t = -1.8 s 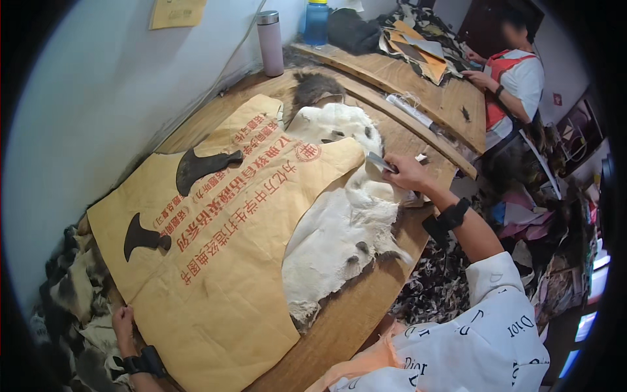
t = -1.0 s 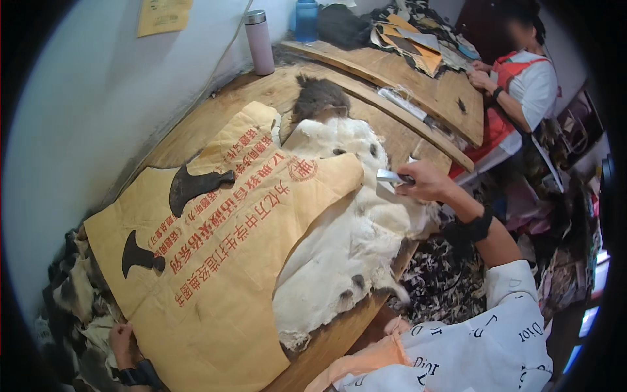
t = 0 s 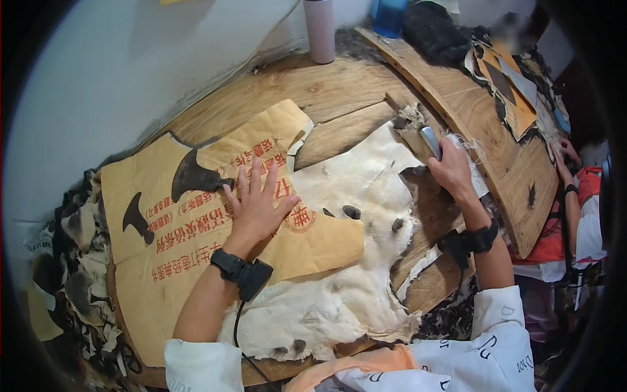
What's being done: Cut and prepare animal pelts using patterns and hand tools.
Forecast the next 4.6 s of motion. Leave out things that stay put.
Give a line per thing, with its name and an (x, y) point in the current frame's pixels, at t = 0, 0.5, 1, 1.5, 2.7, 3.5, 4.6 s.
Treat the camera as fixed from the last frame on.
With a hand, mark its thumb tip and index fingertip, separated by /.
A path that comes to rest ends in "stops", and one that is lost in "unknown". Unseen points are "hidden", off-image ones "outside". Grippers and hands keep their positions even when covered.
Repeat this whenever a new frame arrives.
silver-handled crescent knife: (433, 145) (436, 138) (345, 181) (331, 197) (334, 200) (329, 198) (480, 218)
large cream animal pelt: (328, 284) (330, 284) (308, 304) stops
tan paper pattern with red print: (220, 225) (220, 225) (220, 225) (238, 229) (228, 223) (218, 223) (202, 218)
long wooden straightedge: (416, 142) (416, 142) (416, 142) (416, 142) (416, 142) (416, 142) (458, 155)
right hand: (436, 157)/(439, 149) (443, 147)/(448, 138) (341, 197)/(349, 195) (326, 211)/(334, 210) (326, 214)/(338, 212) (324, 213)/(335, 213) (470, 228)/(481, 205)

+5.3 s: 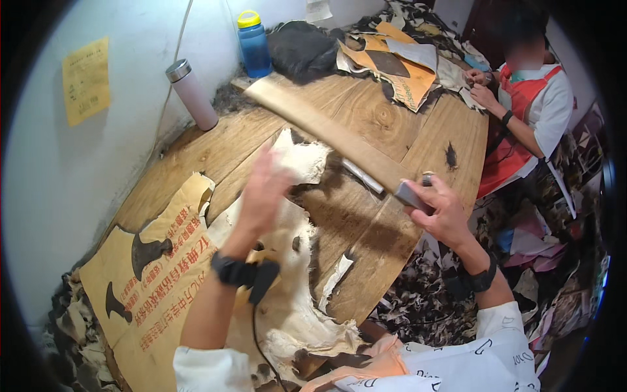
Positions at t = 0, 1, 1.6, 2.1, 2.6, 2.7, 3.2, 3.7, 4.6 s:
silver-handled crescent knife: (413, 198) (279, 314) (391, 241) (362, 225) (306, 239) (303, 255) (272, 276) (164, 302) (157, 324)
tan paper pattern with red print: (167, 294) (167, 294) (167, 294) (167, 294) (167, 294) (167, 294) (167, 294) (182, 305) (155, 291)
long wooden straightedge: (333, 134) (285, 326) (269, 342) (256, 332) (245, 333) (242, 336) (208, 295) (147, 320) hidden
left hand: (281, 173)/(277, 153) (183, 355)/(188, 360) (181, 361)/(188, 365) (201, 354)/(207, 354) (195, 347)/(202, 343) (194, 349)/(201, 344) outside outside outside/(117, 388)
right hand: (413, 212)/(410, 182) (266, 331)/(264, 323) (350, 249)/(351, 243) (365, 235)/(368, 233) (323, 249)/(311, 232) (316, 261)/(306, 243) (292, 280)/(249, 274) (178, 303)/(151, 301) (166, 329)/(150, 330)

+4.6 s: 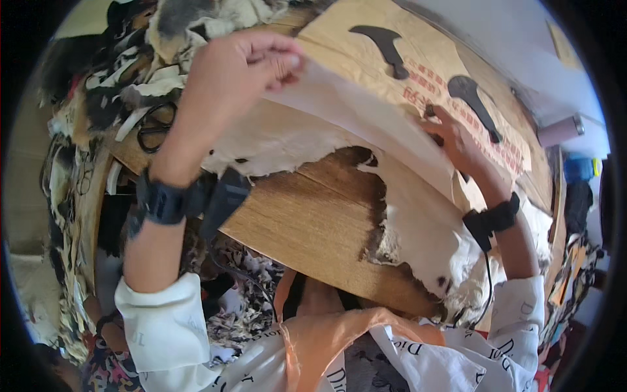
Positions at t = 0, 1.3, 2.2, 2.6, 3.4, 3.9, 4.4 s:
silver-handled crescent knife: (433, 135) (486, 135) (488, 168) (470, 172) (595, 243) (547, 175) (539, 166)
tan paper pattern with red print: (402, 98) (368, 73) (382, 68) stops
long wooden straightedge: hidden (458, 118) (471, 115) stops
left hand: (293, 63)/(293, 60) (274, 37)/(271, 39) (241, 148)/(226, 135) (228, 128)/(228, 120) (504, 139)/(495, 126) (516, 232)/(515, 199) (515, 238)/(519, 210)
right hand: (425, 146)/(410, 119) (491, 145)/(484, 121) (490, 178)/(490, 162) (472, 186)/(473, 172) (585, 244)/(587, 232) (552, 179)/(551, 169) (537, 169)/(526, 169)

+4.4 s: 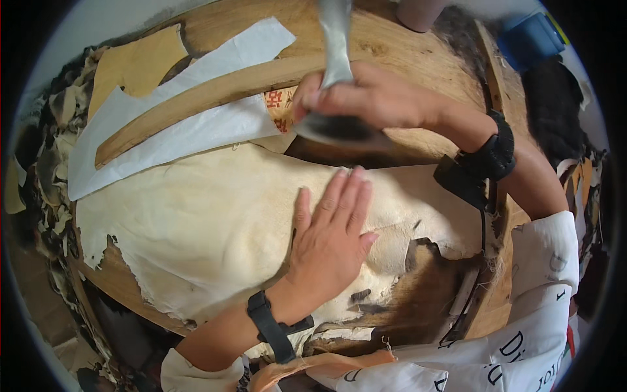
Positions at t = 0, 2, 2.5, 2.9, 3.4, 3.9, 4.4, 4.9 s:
silver-handled crescent knife: (338, 78) (340, 119) (321, 138) (313, 147) (287, 149) (245, 144) (228, 151) (188, 137)
large cream animal pelt: (255, 220) (222, 215) (238, 218) (238, 215) (234, 215) (220, 216) (211, 216) (197, 216)
left hand: (371, 236)/(360, 182) (321, 193)/(321, 182) (322, 208)/(334, 192) (324, 216)/(335, 196) (323, 228)/(334, 208) (281, 208)/(253, 206) (252, 218)/(246, 205) (243, 241)/(233, 221)
right hand: (314, 93)/(304, 109) (315, 167)/(307, 167) (300, 175)/(291, 169) (297, 179)/(287, 172) (262, 183)/(255, 178) (247, 180)/(242, 172) (218, 186)/(214, 179) (178, 183)/(180, 176)

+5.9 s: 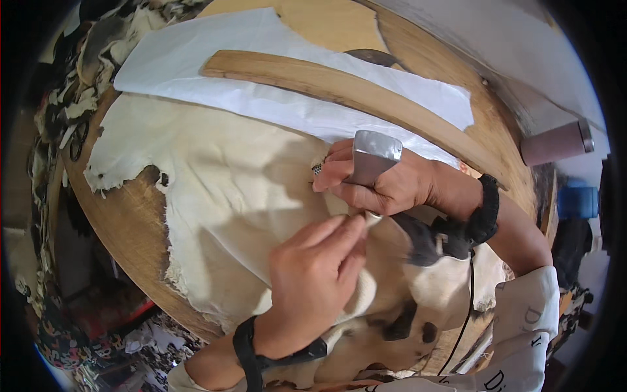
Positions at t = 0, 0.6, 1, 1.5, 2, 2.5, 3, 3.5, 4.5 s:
silver-handled crescent knife: (372, 162) (335, 131) (334, 142) (231, 120) (235, 123) (218, 126) (206, 123) (163, 124) (146, 126)
large cream animal pelt: (279, 201) (255, 177) (251, 183) (202, 189) (213, 157) (202, 170) (193, 166) (164, 171) (161, 154)
left hand: (351, 241)/(357, 217) (301, 221)/(286, 191) (277, 209)/(277, 191) (252, 218)/(246, 197) (218, 192)/(211, 174) (199, 192)/(195, 174) (183, 193)/(178, 172) (146, 201)/(140, 178) (101, 194)/(97, 176)
right hand: (339, 192)/(331, 184) (299, 172)/(290, 168) (299, 174)/(283, 174) (206, 154)/(200, 154) (212, 158)/(203, 158) (200, 162)/(190, 160) (194, 153)/(175, 158) (151, 162)/(145, 160) (140, 159)/(138, 160)

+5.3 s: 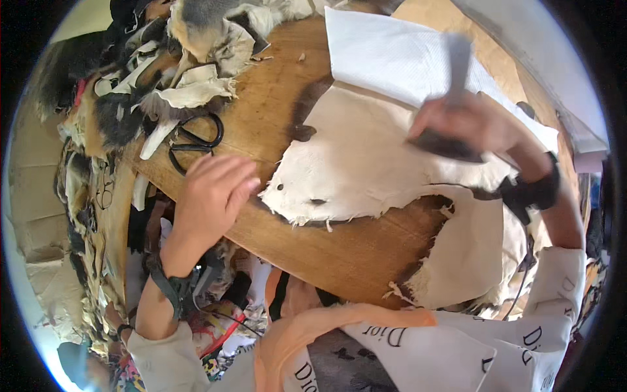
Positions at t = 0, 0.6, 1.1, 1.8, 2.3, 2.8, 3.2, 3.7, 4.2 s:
silver-handled crescent knife: (453, 103) (484, 88) (359, 135) (303, 164) (265, 187) (269, 181) (322, 168) (341, 162) (371, 155)
large cream animal pelt: (411, 176) (411, 176) (411, 176) (415, 166) (414, 165) (415, 162) (416, 162) (421, 163) (446, 170)
left hand: (261, 186)/(259, 164) (374, 139)/(414, 99) (352, 204)/(367, 191) (309, 196)/(312, 197) (261, 239)/(292, 211) (258, 234)/(296, 207) (310, 226)/(335, 194) (333, 216)/(359, 186) (354, 209)/(386, 185)
right hand: (435, 132)/(422, 139) (469, 108)/(486, 94) (337, 176)/(373, 169) (300, 235)/(309, 219) (296, 235)/(302, 235) (301, 231)/(309, 235) (322, 231)/(326, 221) (333, 237)/(329, 225) (331, 243)/(323, 234)

